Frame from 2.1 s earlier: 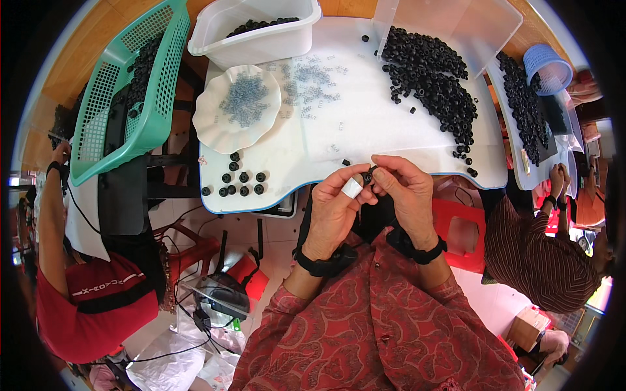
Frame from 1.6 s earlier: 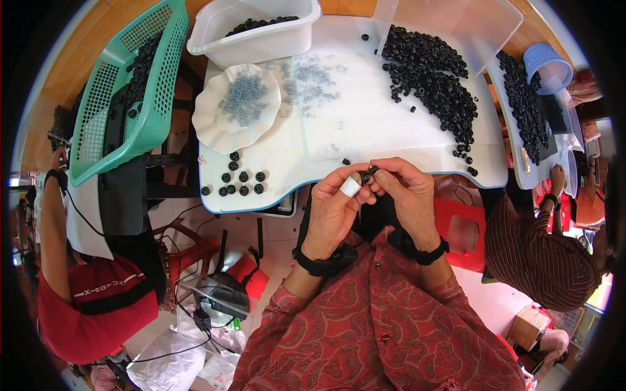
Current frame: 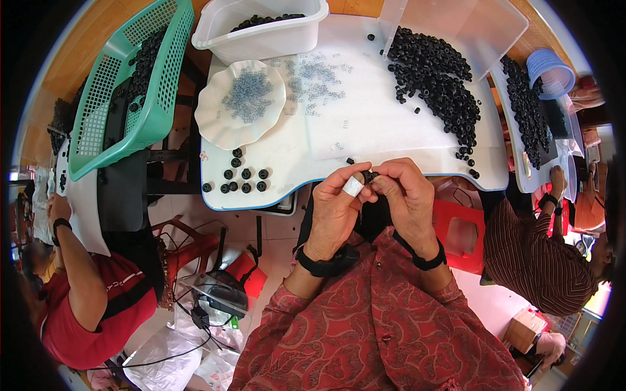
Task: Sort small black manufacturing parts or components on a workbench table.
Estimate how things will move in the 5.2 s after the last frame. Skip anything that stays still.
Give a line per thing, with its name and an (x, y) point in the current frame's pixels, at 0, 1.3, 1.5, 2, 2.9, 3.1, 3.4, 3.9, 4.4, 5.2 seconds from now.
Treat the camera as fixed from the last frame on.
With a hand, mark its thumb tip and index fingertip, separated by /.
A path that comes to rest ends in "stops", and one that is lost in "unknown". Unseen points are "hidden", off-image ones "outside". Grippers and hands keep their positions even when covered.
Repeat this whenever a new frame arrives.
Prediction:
round black plastic cap: (366, 177) (363, 183) (362, 181) (360, 181) (357, 181) (356, 181) (361, 185) (366, 192) (362, 181) (364, 188)
small black plastic insert: (375, 176) (369, 182) (368, 182) (366, 183) (361, 183) (361, 183) (366, 188) stops
left hand: (358, 177)/(367, 163) (356, 184)/(361, 174) (354, 182)/(358, 170) (353, 181)/(359, 171) (352, 182)/(356, 171) (349, 181)/(351, 172) (354, 183)/(359, 177) (360, 187)/(365, 182) (356, 178)/(359, 172) (355, 182)/(360, 178)
right hand: (382, 178)/(381, 171) (375, 186)/(375, 179) (373, 186)/(372, 179) (368, 189)/(371, 179) (366, 188)/(369, 178) (368, 187)/(370, 178) (372, 193)/(372, 184) (375, 197)/(378, 192) (372, 189)/(374, 182) (374, 193)/(376, 187)

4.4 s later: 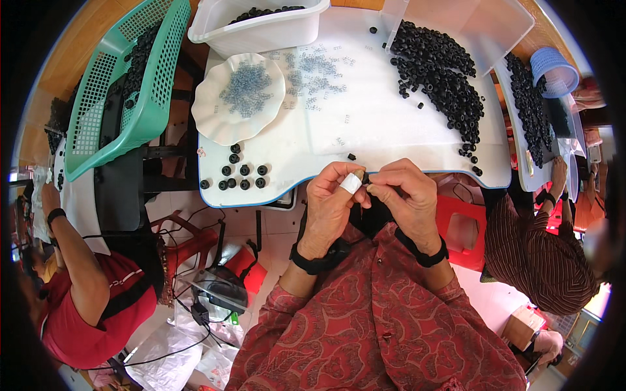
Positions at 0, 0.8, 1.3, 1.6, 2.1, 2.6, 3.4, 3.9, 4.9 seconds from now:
small black plastic insert: (372, 190) (372, 187) (374, 181) (375, 178) (378, 176) (380, 174) (378, 176) (373, 179) (373, 178)
left hand: (358, 175)/(361, 169) (357, 179)/(362, 175) (359, 183)/(366, 177) (361, 182)/(370, 171) (360, 179)/(369, 168) (361, 179)/(371, 162) (361, 179)/(371, 166) (359, 181)/(367, 167) (360, 183)/(365, 170)
right hand: (374, 186)/(377, 180) (376, 191)/(378, 184) (376, 190)/(377, 185) (381, 181)/(383, 177) (385, 182)/(383, 169) (386, 178)/(386, 170) (384, 180)/(385, 174) stops

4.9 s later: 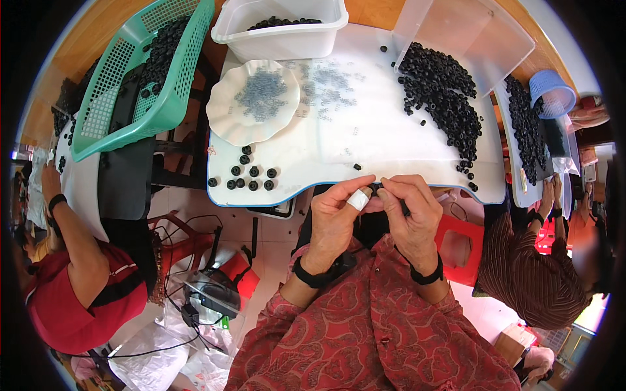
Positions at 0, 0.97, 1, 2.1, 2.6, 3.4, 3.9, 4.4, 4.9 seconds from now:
round black plastic cap: (373, 188) (381, 190) (381, 190) (381, 192) (384, 193) (391, 193) (389, 197) stops
left hand: (365, 191)/(370, 178) (371, 194)/(376, 183) (371, 194)/(376, 183) (376, 191)/(381, 187) (376, 191)/(383, 187) (380, 196)/(384, 185) (381, 199)/(387, 192) (389, 207)/(392, 181) (390, 218)/(399, 182)
right hand: (387, 191)/(388, 182) (380, 199)/(388, 182) (381, 199)/(388, 182) (379, 204)/(387, 185) (382, 204)/(386, 184) (387, 202)/(395, 183) (387, 205)/(393, 185) (388, 203)/(397, 185) (385, 207)/(397, 191)

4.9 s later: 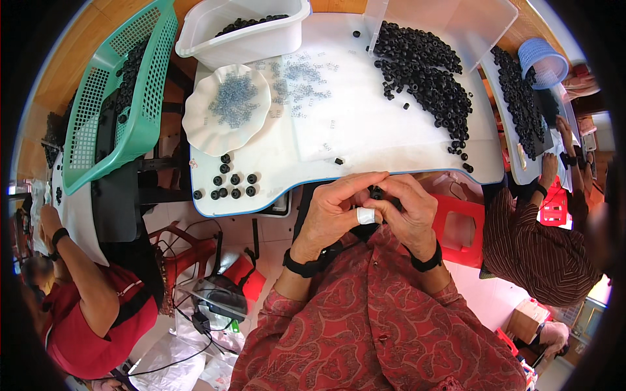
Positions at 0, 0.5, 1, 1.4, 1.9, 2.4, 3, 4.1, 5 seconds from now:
round black plastic cap: (376, 193) (378, 189) (374, 177) (365, 162) (353, 144) (347, 139) (345, 146) (337, 171) (345, 186)
left hand: (377, 212)/(383, 173) (380, 212)/(383, 175) (364, 186)/(365, 163) (355, 177)/(362, 167) (346, 143)/(354, 137) (341, 138)/(345, 130) (338, 151)/(343, 135) (330, 174)/(337, 160) (338, 188)/(345, 173)
right hand: (371, 201)/(381, 183) (375, 194)/(379, 186) (372, 184)/(378, 167) (365, 185)/(362, 167) (359, 151)/(357, 129) (379, 131)/(380, 118) (421, 163)/(420, 157) (348, 227)/(347, 226) (383, 134)/(388, 124)

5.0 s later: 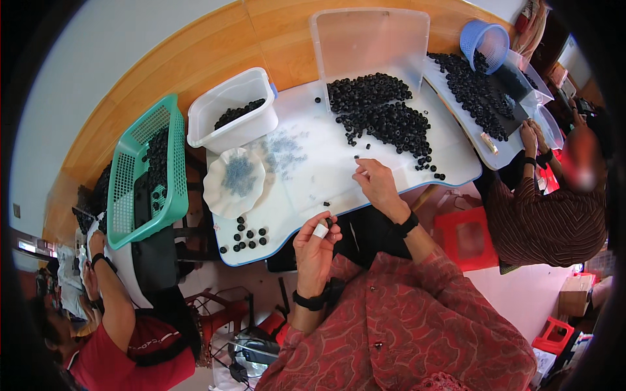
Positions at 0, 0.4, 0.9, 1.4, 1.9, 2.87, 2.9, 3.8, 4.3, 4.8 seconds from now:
round black plastic cap: (329, 222) (351, 220) (358, 220) (362, 218) (360, 215) stops
left hand: (323, 225)/(327, 213) (340, 224)/(346, 212) (351, 221)/(354, 208) (359, 224)/(359, 211) (359, 222)/(358, 207) (350, 217)/(352, 204) (350, 217)/(352, 204) (355, 219)/(356, 206) (355, 218)/(358, 205) (349, 216)/(354, 205)
right hand: (356, 175)/(357, 166) (361, 214)/(356, 208) (373, 218)/(365, 212) (372, 219)/(371, 216) (369, 214)/(368, 210) stops

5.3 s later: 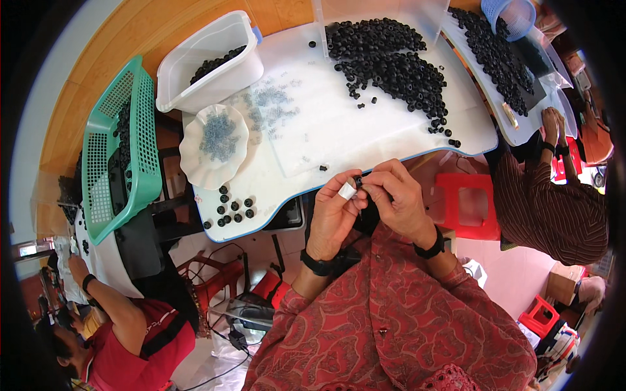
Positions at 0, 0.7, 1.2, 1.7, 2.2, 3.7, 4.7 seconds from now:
round black plastic cap: (357, 182) (346, 177) (337, 176) (339, 179) (348, 175) (362, 180) (361, 180)
small black plastic insert: (361, 106) (361, 106) (361, 114) (362, 121) (364, 159) (371, 172) (370, 172)
left hand: (350, 184)/(357, 171) (339, 181)/(345, 168) (332, 181)/(338, 166) (331, 181)/(339, 168) (343, 180)/(349, 166) (356, 182)/(364, 170) (353, 181)/(361, 169)
right hand: (371, 183)/(368, 179) (367, 166)/(363, 161) (371, 118)/(361, 106) (365, 124)/(363, 117) (371, 160)/(365, 153) (377, 176)/(375, 162) (376, 175)/(371, 168)

